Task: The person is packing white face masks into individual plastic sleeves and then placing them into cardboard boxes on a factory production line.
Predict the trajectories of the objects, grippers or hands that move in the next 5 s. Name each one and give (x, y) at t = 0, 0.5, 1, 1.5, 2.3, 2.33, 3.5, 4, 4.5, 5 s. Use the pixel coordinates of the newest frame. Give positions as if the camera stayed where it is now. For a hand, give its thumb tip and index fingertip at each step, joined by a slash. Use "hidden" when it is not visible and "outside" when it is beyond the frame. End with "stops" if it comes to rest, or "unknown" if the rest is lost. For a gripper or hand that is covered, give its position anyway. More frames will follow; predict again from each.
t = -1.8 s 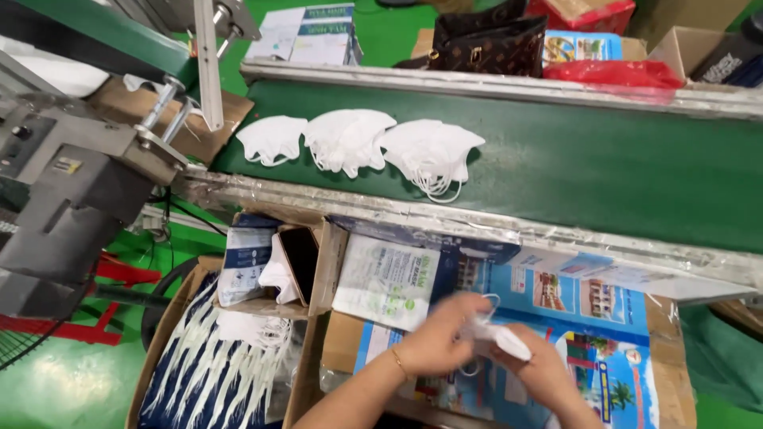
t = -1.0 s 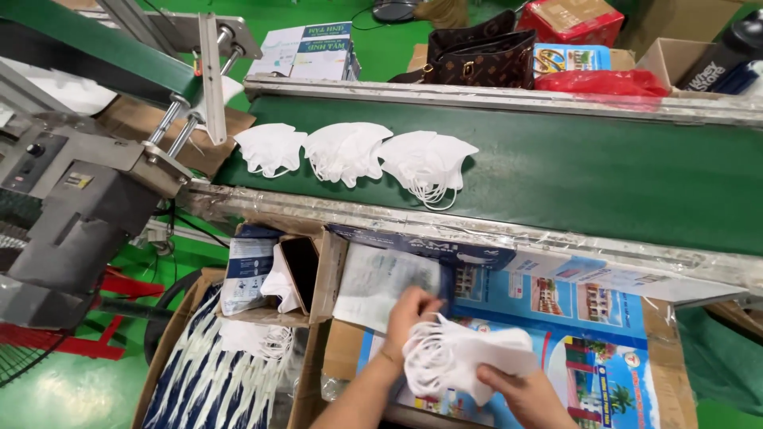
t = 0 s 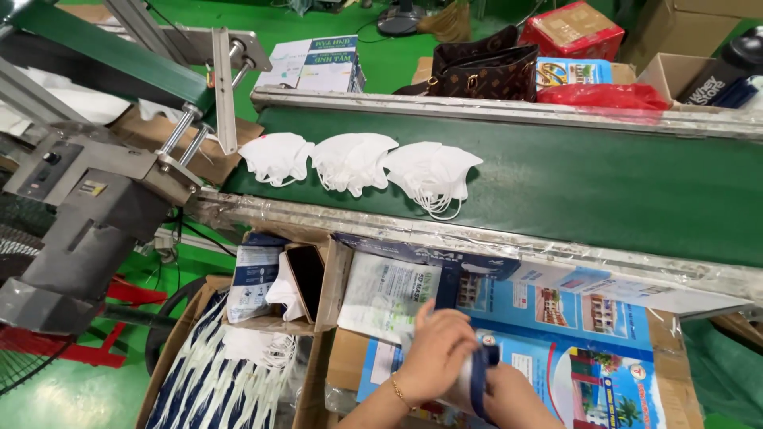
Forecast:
stack of white face masks: (432, 173) (432, 173) (432, 173) (432, 173) (438, 190) (437, 203) (496, 343) (495, 353) (498, 358) (528, 333)
printed plastic mask sleeve: (451, 372) (445, 383) (452, 380) (521, 307) (598, 335) (597, 336) (726, 195) stops
left hand: (470, 345)/(470, 345) (466, 357)/(463, 349) (467, 362)/(455, 353) (448, 281)/(443, 268) (426, 227)/(431, 206) (424, 241)/(430, 225) (471, 373)/(471, 313) (467, 363)/(488, 320) (467, 363)/(489, 327) (437, 320)/(436, 304)
right hand: (477, 389)/(477, 378) (480, 382)/(481, 363) (487, 370)/(485, 360) (569, 329)/(553, 318) (603, 328)/(674, 314) (606, 325)/(687, 306) (508, 357)/(509, 337) (480, 369)/(485, 341) (494, 375)/(494, 356) (539, 360)/(531, 329)

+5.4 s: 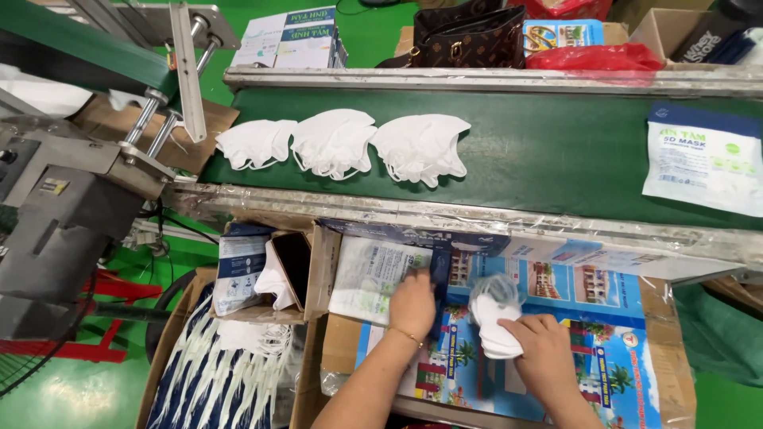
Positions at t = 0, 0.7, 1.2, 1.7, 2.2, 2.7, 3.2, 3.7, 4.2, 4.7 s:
stack of white face masks: (496, 319) (498, 335) (470, 359) hidden hidden hidden hidden hidden hidden hidden
stack of white face masks: (418, 147) (418, 147) (418, 147) (418, 147) (418, 147) (424, 150) (466, 170) (499, 303) (494, 323) (499, 333)
printed plastic mask sleeve: (386, 282) (431, 301) (461, 356) (459, 360) (457, 372) (684, 200) (751, 166) (751, 166) hidden hidden
left hand: (429, 288)/(424, 274) (472, 331)/(468, 330) (471, 328)/(469, 323) (467, 342)/(468, 335) (469, 345)/(459, 333) (452, 195)/(436, 160) (444, 189)/(450, 166) (466, 319)/(461, 268) (476, 343)/(486, 299) (479, 350)/(507, 312)
right hand: (512, 349)/(500, 321) (484, 347)/(483, 348) (479, 368)/(479, 352) (482, 354)/(484, 334) (484, 356)/(488, 357) (556, 307)/(552, 291) (515, 329)/(515, 318) (516, 326)/(524, 303) (496, 340)/(512, 304) (495, 348)/(496, 315)

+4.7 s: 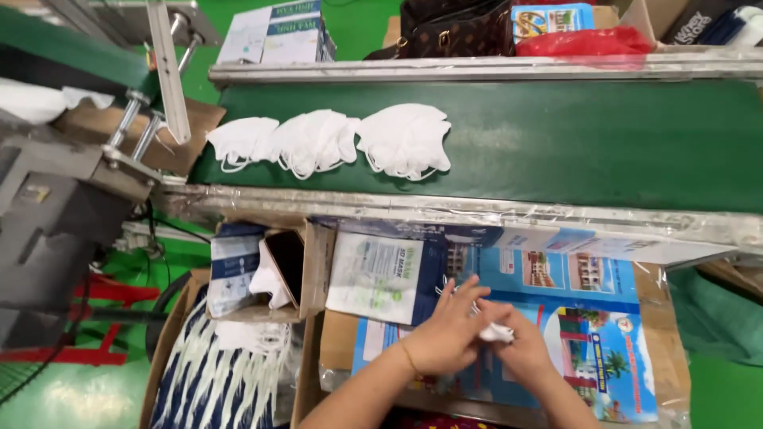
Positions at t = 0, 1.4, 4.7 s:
stack of white face masks: (491, 328) (443, 333) hidden
printed plastic mask sleeve: (384, 278) (403, 289) (479, 353)
left hand: (471, 345)/(498, 306) (441, 307)/(433, 304) (460, 327)/(456, 317)
right hand: (488, 342)/(489, 309) (458, 337)/(464, 318) (540, 322)/(533, 311)

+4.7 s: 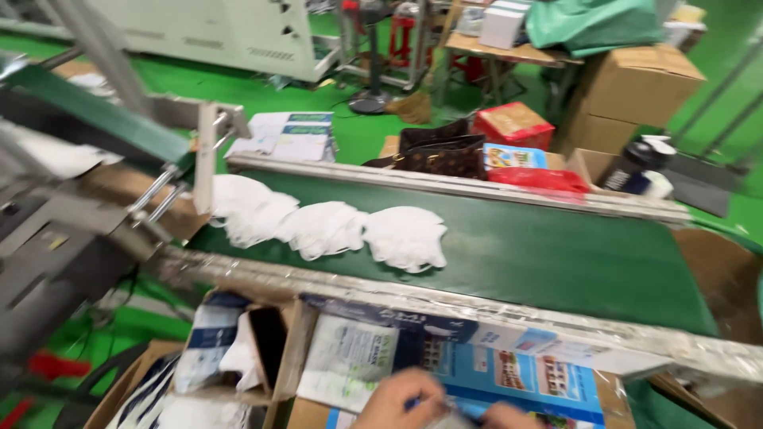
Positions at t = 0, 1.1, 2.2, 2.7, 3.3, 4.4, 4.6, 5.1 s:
stack of white face masks: (405, 237) (405, 237) (405, 237) (554, 219) (503, 227) (462, 376) (461, 386) (489, 393)
left hand: (434, 403)/(430, 393) (443, 268)/(433, 275) (449, 256)/(441, 260) (465, 241)/(467, 231) (470, 257)/(474, 232) (439, 407)/(449, 358) (434, 407)/(451, 366) (397, 374)/(395, 355)

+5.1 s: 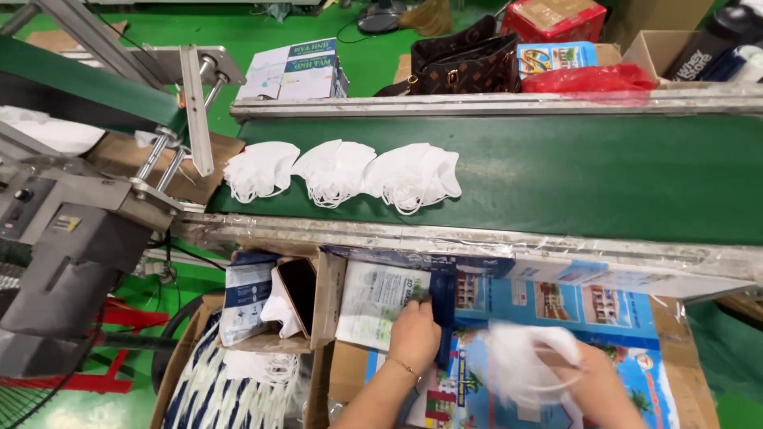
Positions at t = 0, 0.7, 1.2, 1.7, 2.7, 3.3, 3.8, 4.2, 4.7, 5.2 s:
stack of white face masks: (527, 361) (469, 375) (507, 352) (492, 381) hidden hidden hidden hidden hidden hidden
stack of white face masks: (411, 175) (411, 175) (411, 175) (411, 175) (411, 175) (411, 175) (506, 177) (539, 214) (503, 348) (518, 359)
printed plastic mask sleeve: (391, 307) (394, 310) (423, 325) (470, 378) (491, 395) (685, 250) (717, 206) stops
left hand: (432, 324)/(429, 305) (435, 314)/(427, 315) (486, 351)/(476, 350) (483, 356)/(482, 355) (490, 376)/(482, 365) (510, 235)/(498, 193) (520, 204)/(524, 165) (516, 224)/(522, 206) (485, 368)/(499, 302) (456, 335)/(461, 306)
right hand: (536, 364)/(529, 341) (491, 380)/(491, 355) (498, 355)/(496, 344) (485, 389)/(488, 370) (501, 371)/(496, 361) (605, 330)/(594, 316) (528, 358)/(530, 349) (547, 350)/(545, 323) (506, 367)/(525, 323) (529, 369)/(525, 354)

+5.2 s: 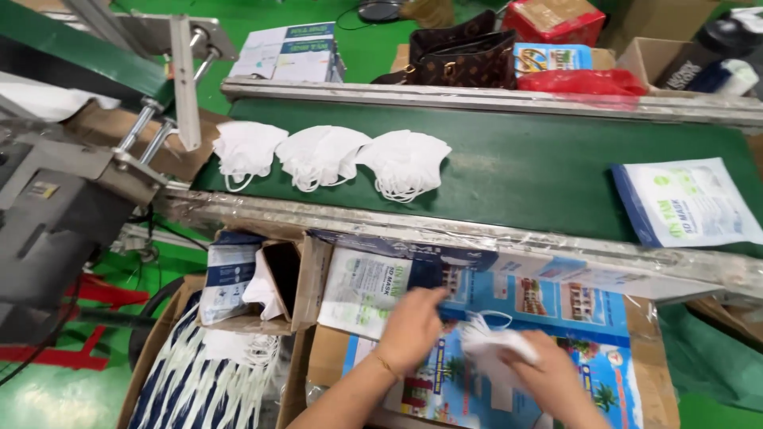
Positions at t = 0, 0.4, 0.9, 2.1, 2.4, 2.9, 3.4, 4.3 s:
stack of white face masks: (498, 347) (509, 318) (470, 333) (473, 356) (482, 357) hidden hidden hidden
stack of white face masks: (403, 162) (403, 162) (403, 162) (403, 162) (403, 162) (403, 162) (403, 162) (495, 170)
printed plastic mask sleeve: (373, 293) (365, 296) (374, 303) (435, 374) (440, 379) (436, 351) (457, 379) outside
left hand: (439, 323)/(446, 294) (406, 309)/(403, 304) (406, 295)/(399, 299) (458, 330)/(457, 321) (458, 330)/(457, 324) (478, 348)/(477, 345) (471, 356)/(468, 348) (515, 204)/(497, 155)
right hand: (509, 357)/(505, 342) (512, 339)/(510, 314) (487, 355)/(480, 333) (464, 366)/(465, 358) (470, 375)/(466, 361) (462, 376)/(463, 358) (482, 357)/(477, 345) (498, 340)/(500, 326)

